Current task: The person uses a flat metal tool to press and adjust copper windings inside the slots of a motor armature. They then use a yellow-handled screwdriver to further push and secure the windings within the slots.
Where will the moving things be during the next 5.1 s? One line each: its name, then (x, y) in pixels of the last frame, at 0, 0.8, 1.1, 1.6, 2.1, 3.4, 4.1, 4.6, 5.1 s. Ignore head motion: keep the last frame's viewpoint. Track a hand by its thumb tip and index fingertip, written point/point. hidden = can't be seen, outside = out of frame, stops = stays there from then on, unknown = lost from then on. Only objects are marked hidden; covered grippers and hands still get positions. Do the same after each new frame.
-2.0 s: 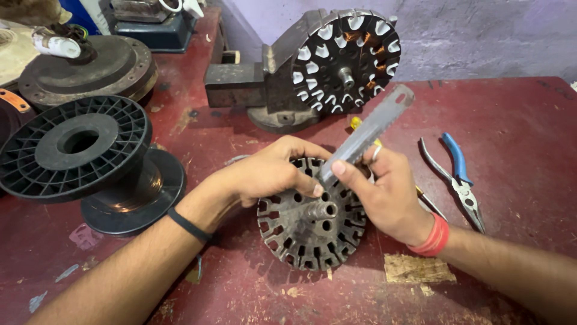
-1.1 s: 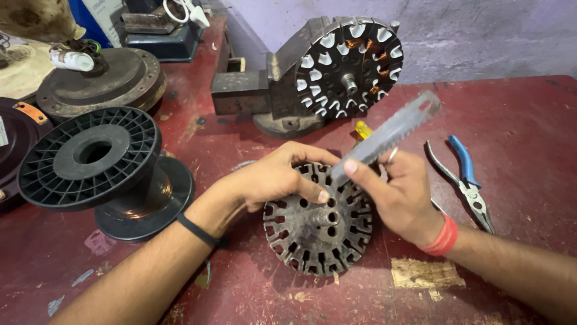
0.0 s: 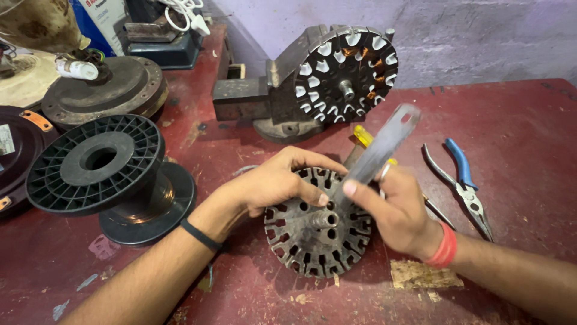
flat steel hacksaw blade: (380, 152) (379, 150) (379, 149) (376, 146) (379, 140) (379, 148) (381, 142) (406, 132) (411, 129)
left hand: (322, 203)/(346, 176) (322, 203)/(347, 175) (321, 202)/(347, 174) (322, 201)/(346, 174) (321, 200)/(344, 173) (319, 203)/(345, 177) (320, 201)/(344, 176) (325, 205)/(354, 178) (330, 207)/(328, 194)
right hand: (352, 179)/(345, 185) (354, 176)/(345, 183) (356, 175)/(347, 183) (350, 175)/(343, 182) (350, 171)/(345, 179) (351, 180)/(343, 187) (352, 177)/(344, 189) (376, 153)/(363, 159) (379, 147)/(368, 153)

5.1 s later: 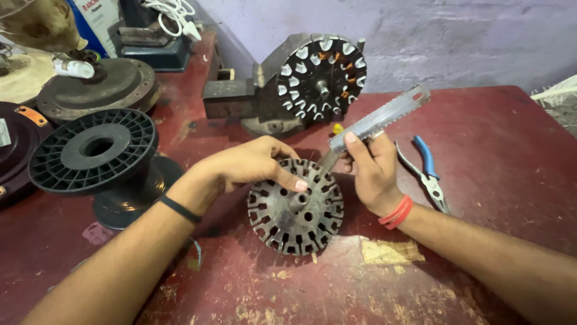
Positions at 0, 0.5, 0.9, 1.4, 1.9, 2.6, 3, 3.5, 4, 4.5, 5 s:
flat steel hacksaw blade: (380, 119) (377, 121) (368, 135) (350, 136) (358, 137) (354, 141) (352, 134) stops
left hand: (305, 190)/(305, 181) (302, 181)/(309, 170) (298, 184)/(309, 179) (295, 188)/(319, 168) (295, 186)/(319, 168) (294, 184)/(319, 166) (294, 182)/(317, 166) (295, 182)/(317, 166) (290, 171)/(315, 166) (290, 166)/(314, 168) (289, 166)/(314, 165)
right hand: (352, 136)/(342, 142) (347, 140)/(342, 146) (339, 158)/(329, 161) (329, 161)/(323, 168) (324, 168)/(320, 172) (320, 171)/(315, 173) (319, 171)/(316, 178) (319, 174)/(315, 181) stops

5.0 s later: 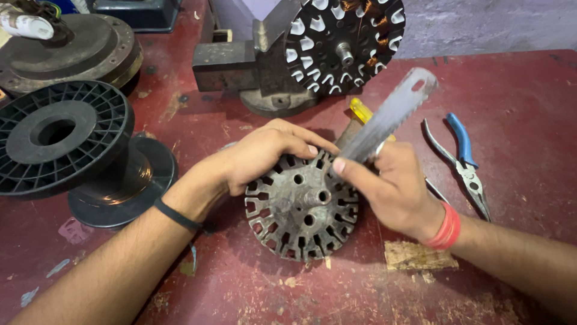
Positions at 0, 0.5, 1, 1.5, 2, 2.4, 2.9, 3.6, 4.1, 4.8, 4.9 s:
flat steel hacksaw blade: (383, 123) (387, 123) (388, 123) (383, 125) (382, 123) (372, 130) (407, 109) (394, 149) (390, 137) (413, 164) (399, 180)
left hand: (307, 156)/(336, 155) (307, 157)/(335, 156) (308, 158)/(336, 156) (307, 158)/(335, 155) (308, 157)/(334, 154) (310, 157)/(335, 153) (307, 161)/(335, 155) (327, 175)/(340, 160) (334, 162)/(330, 165) (311, 185)/(340, 161) (315, 189)/(341, 161)
right hand: (341, 171)/(337, 173) (343, 170)/(338, 174) (340, 169)/(335, 174) (338, 170)/(335, 175) (335, 172)/(338, 178) (327, 170)/(328, 173) (351, 145)/(343, 145) (370, 134)/(371, 93) (372, 132)/(384, 78) (407, 129)/(389, 114) (392, 164)/(380, 137)

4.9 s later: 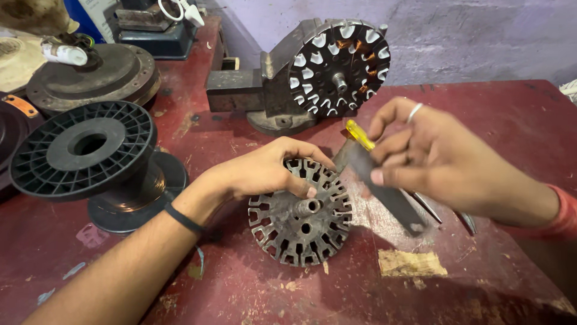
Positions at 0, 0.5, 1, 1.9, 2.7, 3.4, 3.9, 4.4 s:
flat steel hacksaw blade: (385, 190) (370, 199) (349, 203) (352, 211) (347, 206) stops
right hand: (379, 176)/(368, 152) (341, 210)/(333, 188) (340, 230)/(326, 199) (339, 231)/(327, 194) (336, 230)/(326, 189) (340, 226)/(329, 187) (344, 227)/(328, 184) (339, 234)/(328, 193)

